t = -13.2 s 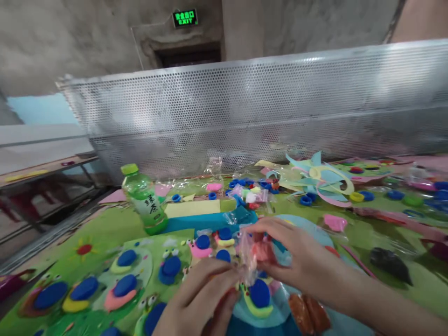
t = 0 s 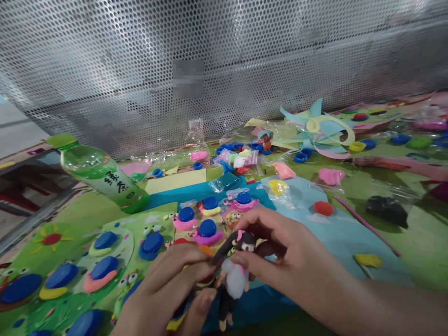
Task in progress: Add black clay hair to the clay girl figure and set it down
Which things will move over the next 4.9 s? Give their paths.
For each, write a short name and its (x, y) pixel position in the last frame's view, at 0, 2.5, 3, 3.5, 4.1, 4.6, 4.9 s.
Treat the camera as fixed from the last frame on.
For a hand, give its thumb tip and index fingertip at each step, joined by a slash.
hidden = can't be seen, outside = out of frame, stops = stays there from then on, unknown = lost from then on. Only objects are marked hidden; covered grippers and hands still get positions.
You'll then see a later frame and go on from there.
clay girl figure: (234, 274) (291, 174) (299, 174) (281, 187) (293, 185) stops
small clear clay bag: hidden hidden hidden hidden (251, 155) (263, 166) (270, 168)
right hand: (235, 251)/(238, 241) (297, 180)/(290, 177) (299, 172)/(291, 170) (286, 192)/(276, 174) (282, 165)/(281, 165) (274, 163)/(272, 161) (267, 167)/(265, 164)

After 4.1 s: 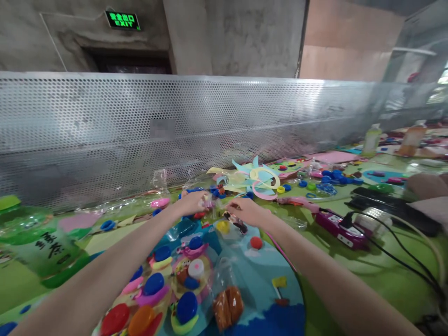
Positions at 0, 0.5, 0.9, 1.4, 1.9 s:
small clear clay bag: (207, 203) (210, 214) (214, 216) (213, 208) hidden
left hand: (210, 205)/(209, 198) (217, 220)/(214, 209) (219, 225)/(218, 211) (218, 211)/(218, 201) (231, 226)/(233, 212)
right hand: (226, 212)/(227, 211) (217, 211)/(217, 210) (212, 215)/(212, 213) (230, 191)/(229, 189) (233, 194)/(231, 196)

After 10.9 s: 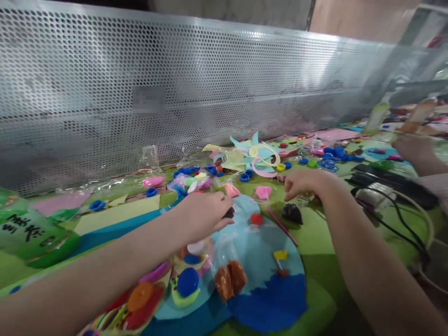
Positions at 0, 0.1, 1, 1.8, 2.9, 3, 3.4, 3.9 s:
clay girl figure: (227, 214) (235, 205) (233, 215) stops
bag of black clay: (292, 214) (293, 212) (267, 210) (249, 203) (250, 211) (250, 212) (264, 187) (291, 202)
left hand: (231, 218)/(229, 206) (237, 209)/(235, 199) (235, 196)/(238, 188) (230, 196)/(231, 202) (237, 206)/(229, 216) (237, 208)/(230, 219) (216, 184)/(214, 181) (225, 198)/(221, 187)

